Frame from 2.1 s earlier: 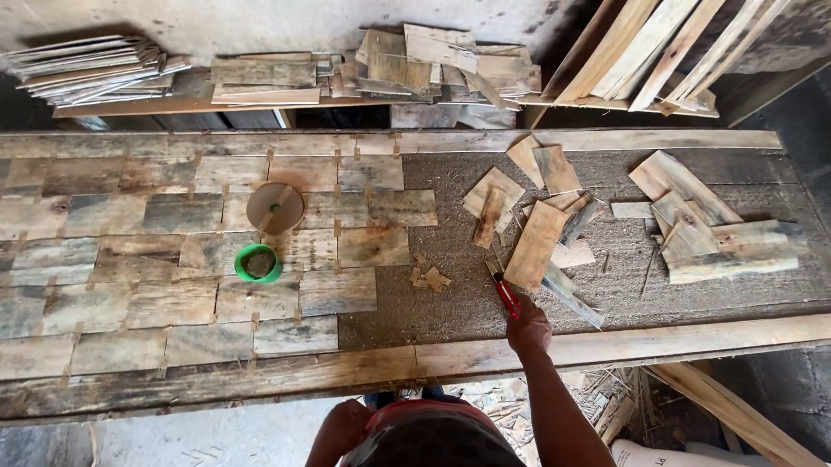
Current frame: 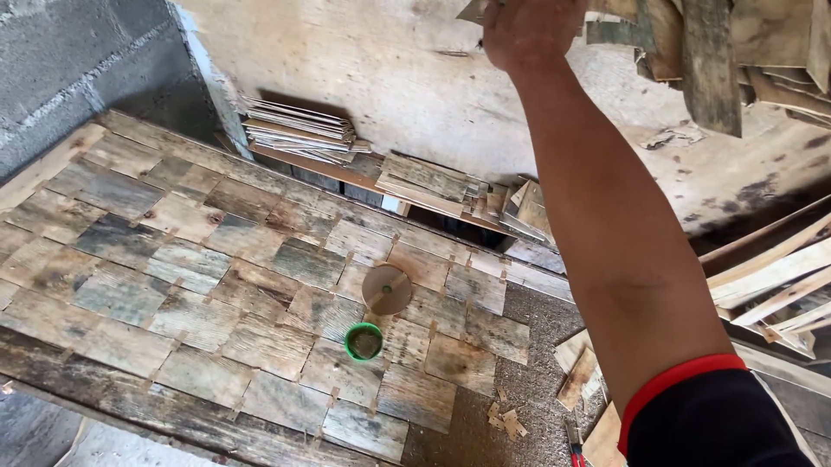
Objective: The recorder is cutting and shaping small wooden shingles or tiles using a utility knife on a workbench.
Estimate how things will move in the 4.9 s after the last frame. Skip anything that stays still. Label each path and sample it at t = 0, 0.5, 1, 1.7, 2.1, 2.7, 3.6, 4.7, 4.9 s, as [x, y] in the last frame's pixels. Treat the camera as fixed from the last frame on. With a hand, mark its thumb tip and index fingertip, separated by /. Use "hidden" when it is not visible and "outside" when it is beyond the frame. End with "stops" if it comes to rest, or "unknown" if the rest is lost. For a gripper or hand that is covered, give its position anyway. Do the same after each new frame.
red utility knife: [575, 449] [575, 449] [575, 449] [575, 449] [575, 449] [575, 449] [575, 449] [614, 445] [621, 449]
long speckled wood strip: hidden hidden [787, 65] [552, 417] outside outside [448, 415] [461, 461] [457, 460]
tan rectangular wooden board: [605, 438] [605, 438] [605, 438] [605, 438] [605, 438] [605, 438] [605, 438] [609, 413] [608, 417]

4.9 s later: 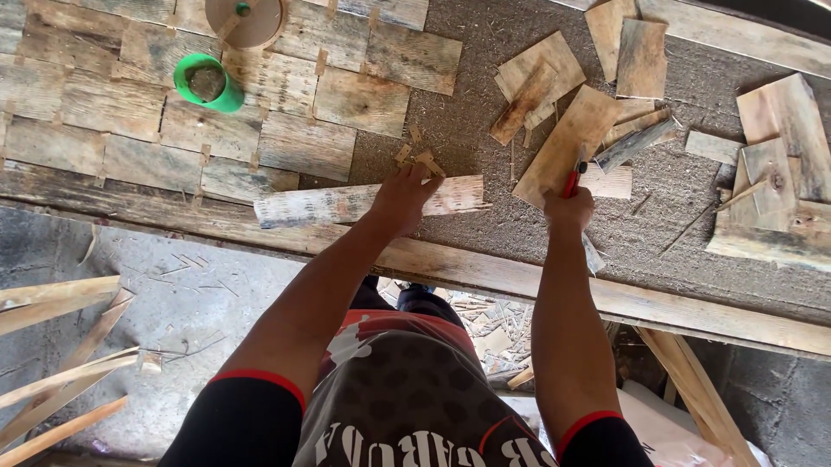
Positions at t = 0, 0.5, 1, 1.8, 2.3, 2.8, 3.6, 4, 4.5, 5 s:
red utility knife: [574, 179] [554, 223] [492, 244] [484, 270] [486, 270] [502, 271] [494, 212] [485, 210] [487, 224] [490, 241]
tan rectangular wooden board: [567, 147] [525, 177] [463, 216] [465, 223] [467, 222] [468, 225] [464, 219] [461, 213] [463, 217] [464, 223]
left hand: [413, 204]/[440, 175] [428, 206]/[454, 178] [431, 226]/[443, 197] [444, 234]/[443, 199] [445, 233]/[444, 199] [458, 236]/[442, 204] [457, 224]/[467, 195] [462, 212]/[462, 192] [463, 219]/[462, 208] [467, 227]/[459, 213]
right hand: [540, 193]/[570, 193] [533, 225]/[543, 220] [477, 250]/[491, 238] [468, 277]/[486, 254] [470, 275]/[489, 253] [477, 276]/[497, 255] [490, 229]/[496, 196] [486, 227]/[489, 198] [488, 250]/[491, 215] [489, 269]/[492, 235]

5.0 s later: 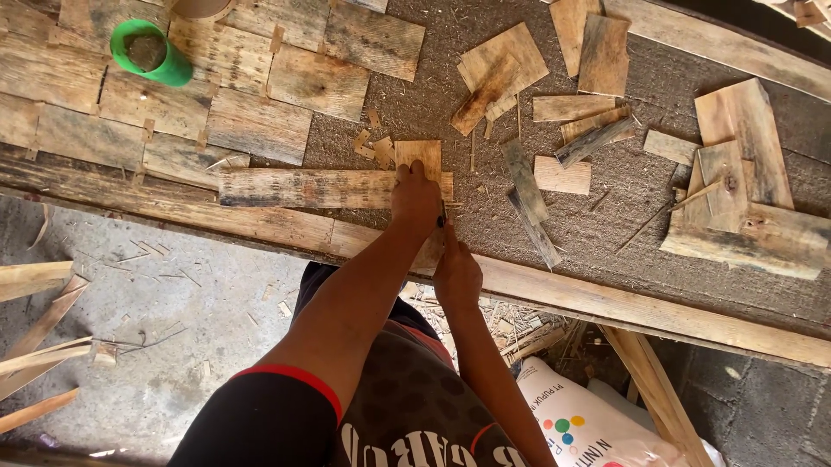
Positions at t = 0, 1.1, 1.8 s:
red utility knife: [441, 222] [444, 229] [442, 191]
right hand: [447, 255]/[451, 220] [447, 266]/[455, 228] [448, 212]/[455, 182]

